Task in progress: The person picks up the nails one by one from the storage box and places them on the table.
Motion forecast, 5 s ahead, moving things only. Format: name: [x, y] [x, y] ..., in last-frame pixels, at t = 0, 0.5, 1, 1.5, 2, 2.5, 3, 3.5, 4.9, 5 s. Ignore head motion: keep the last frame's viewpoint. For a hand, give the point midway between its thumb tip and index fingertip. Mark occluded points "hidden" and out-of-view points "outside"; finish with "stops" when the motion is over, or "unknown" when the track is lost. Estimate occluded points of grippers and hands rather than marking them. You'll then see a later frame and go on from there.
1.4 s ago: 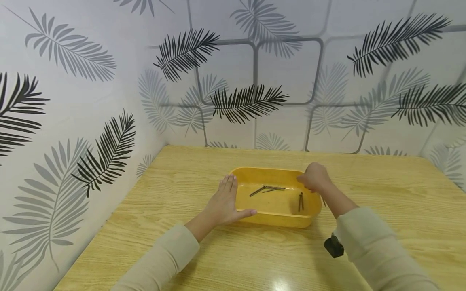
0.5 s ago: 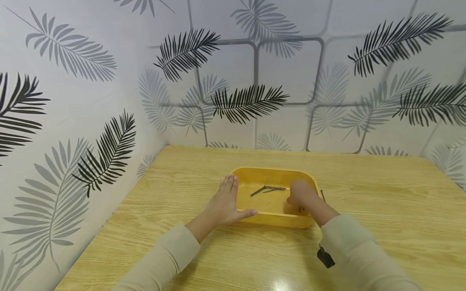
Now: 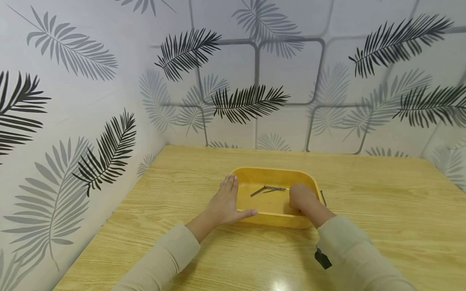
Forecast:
dark metal nail: hidden hidden hidden [288, 190] [290, 185] [294, 178] [302, 173] [314, 175] [332, 187] [333, 188]
right hand: [292, 197] [291, 197] [290, 196] [289, 191] [290, 187] [294, 182] [301, 179] [313, 180] [330, 193] [331, 195]

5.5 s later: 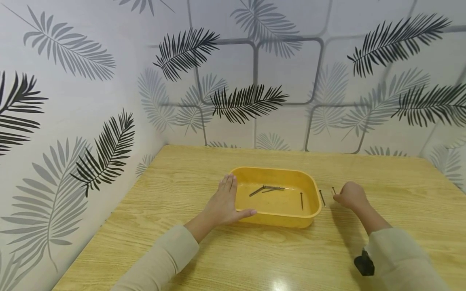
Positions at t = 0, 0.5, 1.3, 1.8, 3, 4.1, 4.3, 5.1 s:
right hand: [333, 195] [334, 197] [335, 198] [334, 197] [321, 182] [301, 179] [298, 181] [289, 194]

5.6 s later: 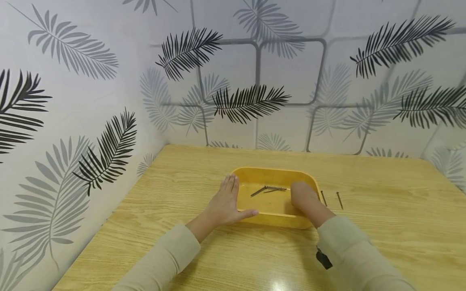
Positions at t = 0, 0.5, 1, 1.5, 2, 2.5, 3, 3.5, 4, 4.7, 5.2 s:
dark metal nail: hidden hidden hidden hidden [291, 190] [290, 183] [295, 179] [303, 173] [310, 174] [323, 176] [331, 181]
right hand: [293, 194] [292, 194] [292, 196] [293, 196] [292, 192] [291, 191] [296, 185] [302, 181] [309, 180] [322, 184] [329, 188]

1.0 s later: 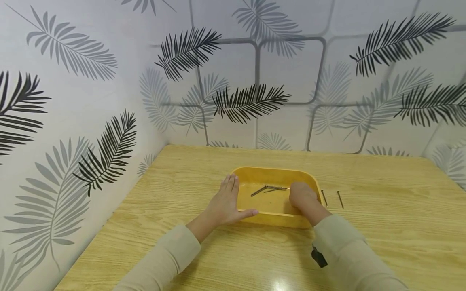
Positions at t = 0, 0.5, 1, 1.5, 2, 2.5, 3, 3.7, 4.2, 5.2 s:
dark metal nail: hidden hidden [292, 189] [290, 183] [295, 178] [303, 172] [310, 173] [324, 176] [332, 180] [348, 188]
right hand: [292, 196] [293, 196] [293, 191] [291, 190] [296, 185] [302, 181] [310, 179] [323, 183] [329, 187] [345, 195]

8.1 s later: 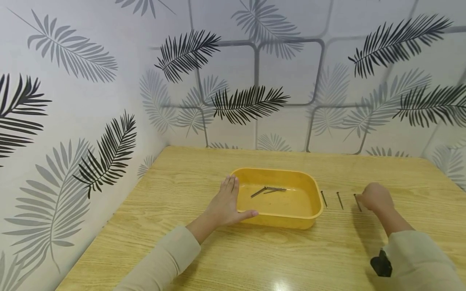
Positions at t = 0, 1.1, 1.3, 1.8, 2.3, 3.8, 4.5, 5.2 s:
right hand: [354, 196] [329, 177] [320, 175] [301, 174] [288, 181] [281, 187] stops

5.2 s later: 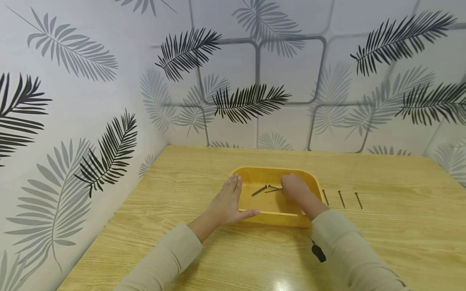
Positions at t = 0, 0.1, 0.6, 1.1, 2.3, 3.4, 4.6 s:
dark metal nail: [275, 187] [275, 186] [277, 184] [282, 178] [305, 166] [323, 170] [348, 177]
right hand: [283, 186] [283, 186] [284, 186] [289, 181] [307, 172] [321, 176] [345, 183]

